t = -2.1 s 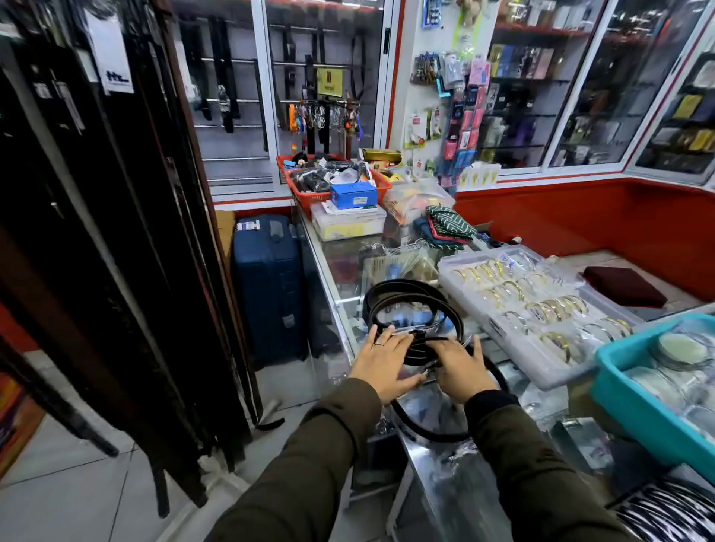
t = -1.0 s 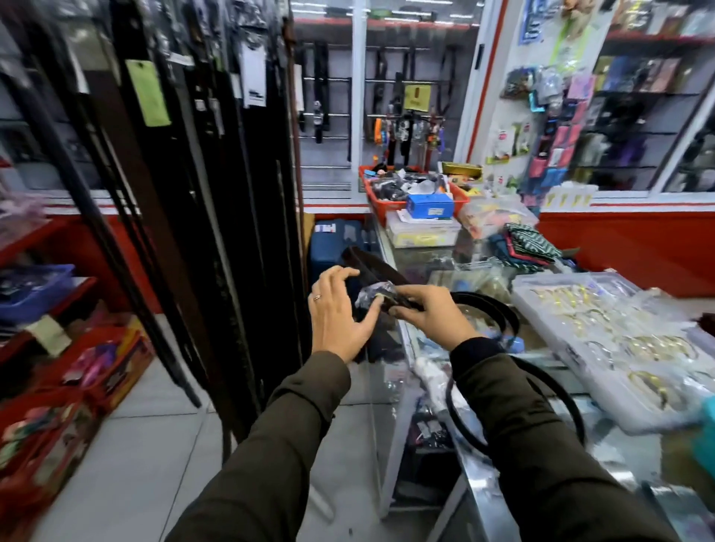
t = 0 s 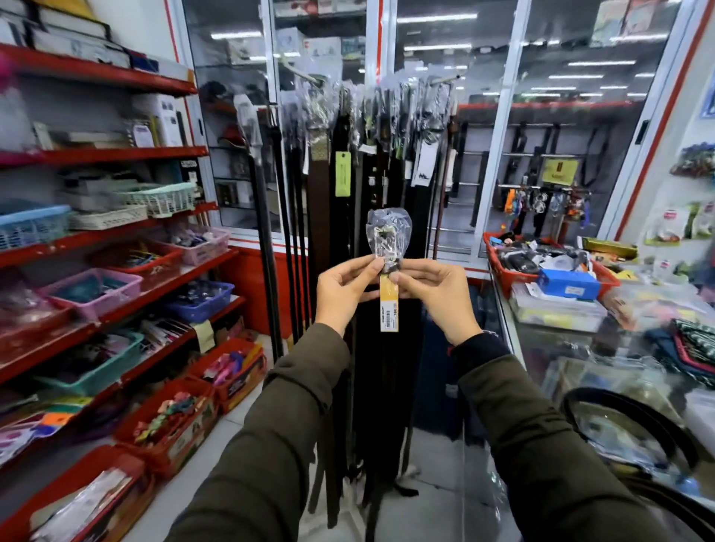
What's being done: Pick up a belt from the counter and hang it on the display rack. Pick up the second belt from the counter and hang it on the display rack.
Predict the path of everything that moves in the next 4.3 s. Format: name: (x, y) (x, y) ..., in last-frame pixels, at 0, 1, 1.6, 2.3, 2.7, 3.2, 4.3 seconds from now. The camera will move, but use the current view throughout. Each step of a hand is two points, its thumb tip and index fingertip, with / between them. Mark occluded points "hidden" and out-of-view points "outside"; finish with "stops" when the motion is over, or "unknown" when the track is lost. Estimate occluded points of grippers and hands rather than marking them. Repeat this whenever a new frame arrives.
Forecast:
dark leather belt with yellow barcode tag: (389, 363) (281, 233) (300, 246) (319, 300) stops
dark leather belt with yellow-white tag: (668, 512) (668, 512) (668, 512) (668, 512) (668, 512) outside (454, 406)
left hand: (379, 264)/(378, 257) (270, 98)/(274, 97) (289, 125)/(288, 118) (434, 314)/(426, 277) (562, 457)/(562, 410) outside (457, 362)/(451, 350)
right hand: (393, 278)/(396, 266) (294, 99)/(297, 96) (333, 132)/(330, 122) (458, 321)/(472, 291) (589, 473)/(589, 444) outside (465, 374)/(474, 358)

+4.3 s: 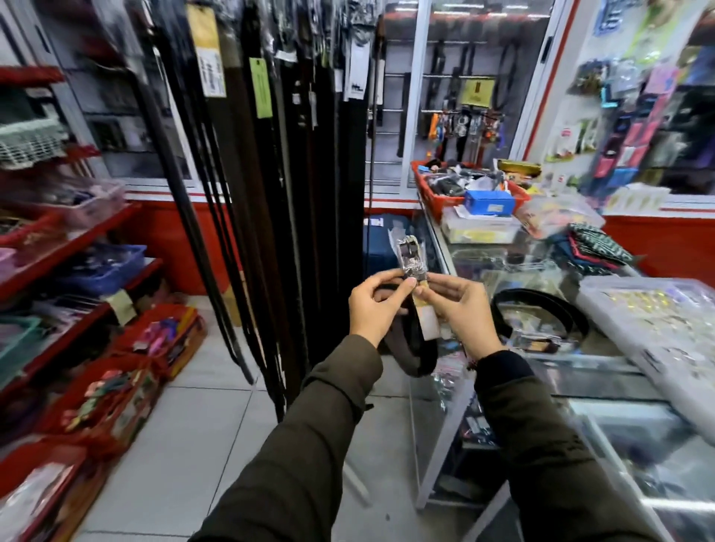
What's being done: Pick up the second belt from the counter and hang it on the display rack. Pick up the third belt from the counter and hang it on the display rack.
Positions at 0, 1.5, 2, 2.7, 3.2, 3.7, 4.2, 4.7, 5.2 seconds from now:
dark leather belt with yellow-white tag: (412, 324) (224, 181) (240, 179) stops
black leather belt with tagged buckle: (538, 318) (538, 318) (538, 318) (538, 318) (538, 318) (529, 326) (492, 308) (445, 290) (409, 207)
left hand: (410, 284)/(403, 274) outside (208, 51)/(177, 4) (411, 256)/(401, 222) (525, 331)/(518, 306) (517, 341)/(506, 335) (470, 268)/(460, 261) (435, 228)/(423, 224) (407, 97)/(403, 88)
right hand: (418, 293)/(425, 278) outside (255, 61)/(251, 45) (429, 250)/(438, 222) (557, 339)/(547, 316) (551, 356)/(538, 345) (485, 295)/(489, 282) (449, 242)/(455, 241) (430, 116)/(432, 95)

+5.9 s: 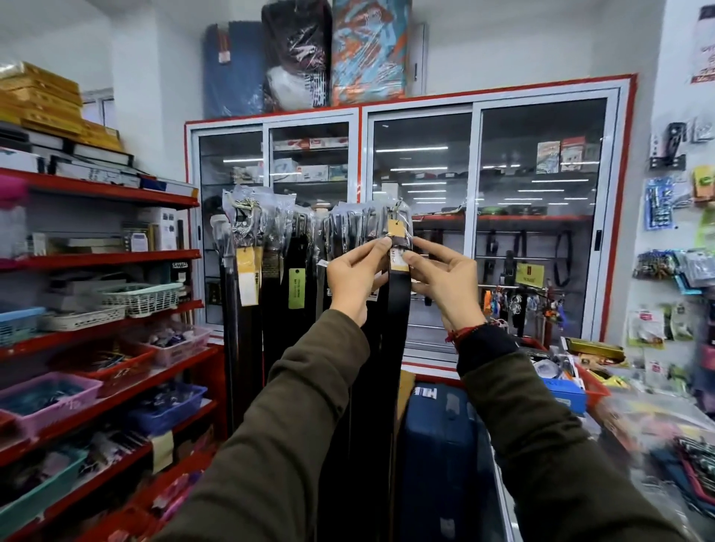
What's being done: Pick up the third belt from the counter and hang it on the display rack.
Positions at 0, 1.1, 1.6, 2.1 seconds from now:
black leather belt with tagged buckle: (392, 363) (361, 344) stops
left hand: (389, 242)/(387, 242) (359, 269)/(353, 230) (236, 266)/(227, 225) (244, 278)/(244, 241)
right hand: (405, 256)/(411, 240) (382, 274)/(393, 243) (275, 278)/(284, 240) (258, 286)/(260, 248)

